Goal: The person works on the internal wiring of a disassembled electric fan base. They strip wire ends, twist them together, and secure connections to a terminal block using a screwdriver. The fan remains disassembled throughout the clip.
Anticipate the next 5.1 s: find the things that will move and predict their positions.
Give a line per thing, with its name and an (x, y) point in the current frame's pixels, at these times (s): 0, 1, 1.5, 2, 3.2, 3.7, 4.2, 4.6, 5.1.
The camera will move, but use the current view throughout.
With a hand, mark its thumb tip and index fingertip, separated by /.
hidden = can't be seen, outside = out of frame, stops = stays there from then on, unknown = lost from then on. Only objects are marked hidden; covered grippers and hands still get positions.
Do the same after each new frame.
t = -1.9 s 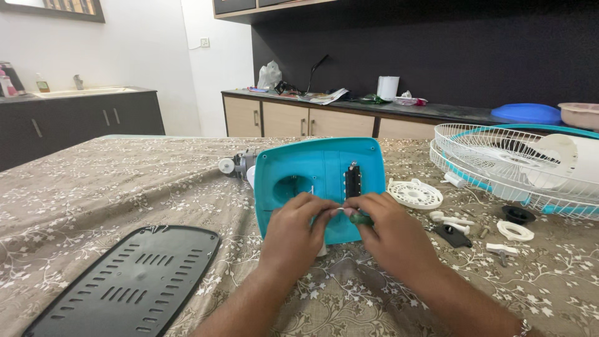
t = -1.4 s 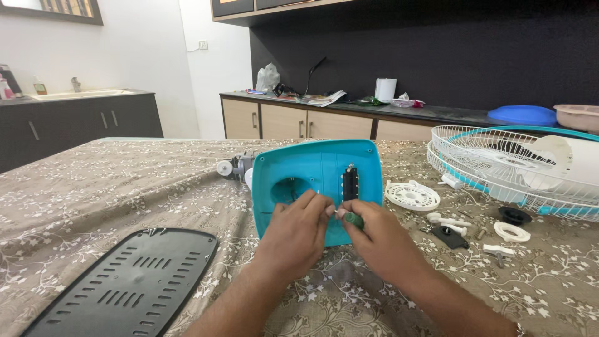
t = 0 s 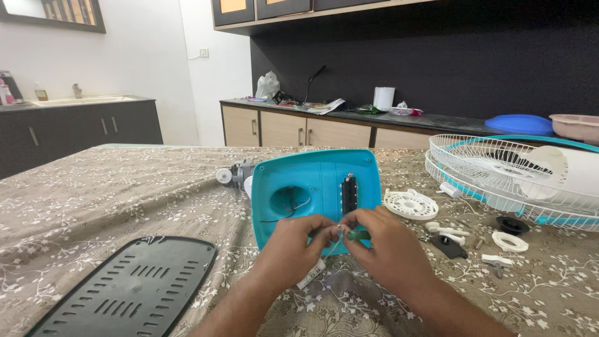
right hand: (345, 238)/(345, 223) (344, 240)/(343, 228) (343, 225)/(349, 239) (353, 236)/(345, 220) (361, 248)/(344, 222) (339, 226)/(342, 222) (344, 228)/(342, 214) (362, 234)/(348, 214) (371, 238)/(351, 219)

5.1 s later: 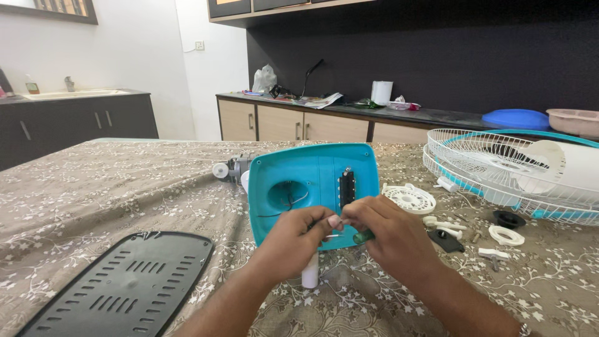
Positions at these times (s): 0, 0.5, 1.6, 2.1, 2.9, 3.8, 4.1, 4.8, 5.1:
green-handled screwdriver: (363, 237) (365, 237) (352, 225) (368, 226) (354, 231) (374, 222) (371, 226) (362, 228) (356, 228)
white capacitor with wire leads: (310, 271) (291, 277) hidden (307, 260) (296, 276) hidden hidden hidden hidden
left hand: (335, 222)/(336, 233) (339, 234)/(339, 239) (329, 217)/(324, 218) (327, 218)/(324, 210) (328, 229)/(326, 228) (337, 267)/(339, 259) (338, 269)/(337, 262) (330, 266)/(339, 262) (333, 267)/(339, 263)
right hand: (369, 233)/(349, 214) (366, 237)/(347, 214) (337, 221)/(339, 217) (344, 214)/(337, 229) (344, 236)/(337, 224) (381, 191)/(382, 222) (378, 193)/(379, 226) (365, 198)/(371, 228) (358, 195)/(364, 227)

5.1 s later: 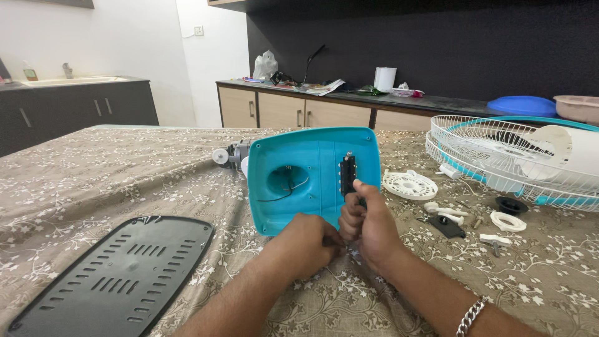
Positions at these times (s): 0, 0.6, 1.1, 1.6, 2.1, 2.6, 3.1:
green-handled screwdriver: (358, 213) (333, 217) (335, 209) (354, 205) (357, 208) (358, 208) (443, 128)
white capacitor with wire leads: hidden hidden hidden (293, 282) (297, 280) (268, 276) hidden
left hand: (334, 252)/(340, 249) (327, 256)/(318, 253) (329, 254)/(323, 251) (337, 259)/(323, 258) (336, 263)/(322, 261) (307, 255)/(287, 256) (325, 235)/(326, 229)
right hand: (360, 181)/(366, 213) (328, 190)/(338, 222) (331, 182)/(343, 215) (358, 172)/(360, 208) (362, 177)/(363, 211) (363, 180)/(363, 212) (468, 100)/(464, 80)

